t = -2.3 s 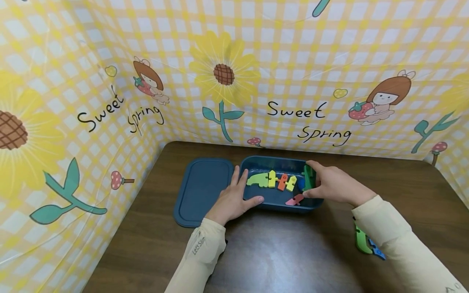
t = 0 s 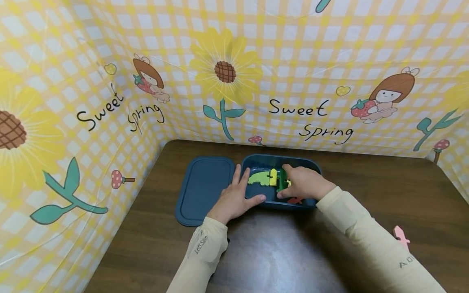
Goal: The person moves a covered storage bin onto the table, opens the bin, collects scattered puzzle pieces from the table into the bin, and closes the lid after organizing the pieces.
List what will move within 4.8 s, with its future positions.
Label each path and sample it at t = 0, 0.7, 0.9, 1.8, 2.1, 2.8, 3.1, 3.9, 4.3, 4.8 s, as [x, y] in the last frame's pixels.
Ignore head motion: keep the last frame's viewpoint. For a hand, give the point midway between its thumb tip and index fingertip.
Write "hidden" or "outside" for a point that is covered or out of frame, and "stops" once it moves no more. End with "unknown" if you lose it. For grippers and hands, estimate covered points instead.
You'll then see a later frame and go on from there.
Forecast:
dark green puzzle piece: [282, 181] [282, 190] stops
teal puzzle piece: [374, 227] [374, 227] [374, 227] [374, 227] [377, 226] [380, 223] [380, 223] [385, 218] [384, 208] [378, 206]
small blue puzzle piece: [380, 246] [380, 246] [380, 246] [380, 246] [380, 246] [384, 241] [384, 242] [381, 235] stops
right hand: [272, 179] [275, 175] [285, 173] [353, 228] [360, 228] [368, 229] [372, 230] [371, 216] [374, 207] [369, 205]

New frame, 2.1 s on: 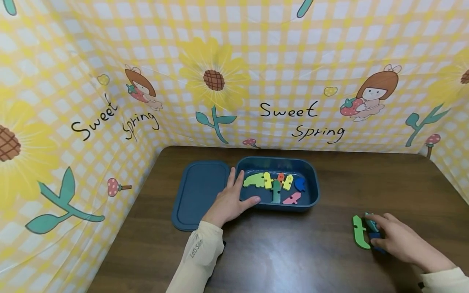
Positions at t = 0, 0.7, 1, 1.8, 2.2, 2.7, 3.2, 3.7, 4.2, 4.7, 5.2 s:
teal puzzle piece: [371, 223] [373, 220] [374, 220] [379, 214] [378, 205] [372, 203] [372, 203] [371, 204] [362, 199] [351, 193] [343, 190]
small blue puzzle piece: [375, 240] [378, 238] [378, 239] [376, 232] stops
right hand: [355, 226] [363, 226] [367, 227] [366, 213] [369, 204] [363, 202] [361, 203] [361, 204] [352, 200] [340, 193] [333, 189]

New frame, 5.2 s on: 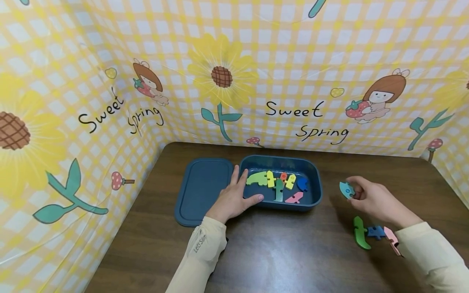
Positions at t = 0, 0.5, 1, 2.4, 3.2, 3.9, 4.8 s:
teal puzzle piece: [347, 190] [341, 187] [330, 182] [298, 170] [279, 167] [264, 169] [256, 176]
right hand: [336, 189] [331, 186] [320, 183] [288, 171] [270, 168] [255, 170] [247, 178]

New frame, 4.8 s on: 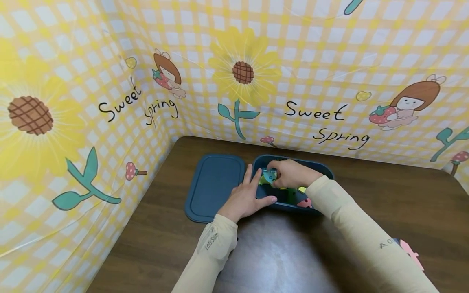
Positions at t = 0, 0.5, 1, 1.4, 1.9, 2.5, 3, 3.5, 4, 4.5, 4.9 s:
teal puzzle piece: [269, 177] [265, 191] stops
curved light green puzzle piece: [378, 246] [378, 246] [378, 246] [378, 246] [378, 246] [378, 242] [377, 240] [371, 230] [367, 220] [364, 210] [348, 198]
right hand: [260, 178] [265, 176] [306, 170] [354, 201] [365, 239] [364, 238] [362, 237] [355, 225] [354, 214] [350, 206] [336, 193]

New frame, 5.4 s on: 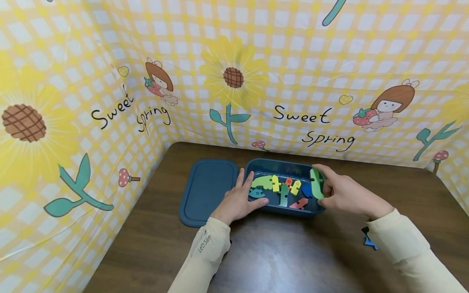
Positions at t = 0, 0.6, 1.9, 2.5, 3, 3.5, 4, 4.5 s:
curved light green puzzle piece: [317, 184] [306, 176] [278, 163] [264, 177] [266, 186] stops
right hand: [305, 183] [295, 174] [268, 161] [253, 175] [262, 164] [305, 163] [357, 210] [369, 245]

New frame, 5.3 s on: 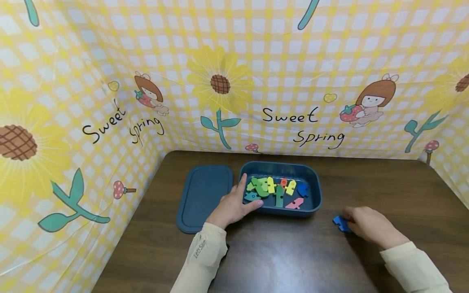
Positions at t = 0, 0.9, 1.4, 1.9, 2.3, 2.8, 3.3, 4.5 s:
small blue puzzle piece: [342, 224] [328, 223] [326, 216] [329, 208] [322, 198] [306, 186] [289, 172] [264, 167]
right hand: [338, 222] [323, 222] [321, 215] [325, 208] [319, 200] [304, 186] [285, 173] [261, 166]

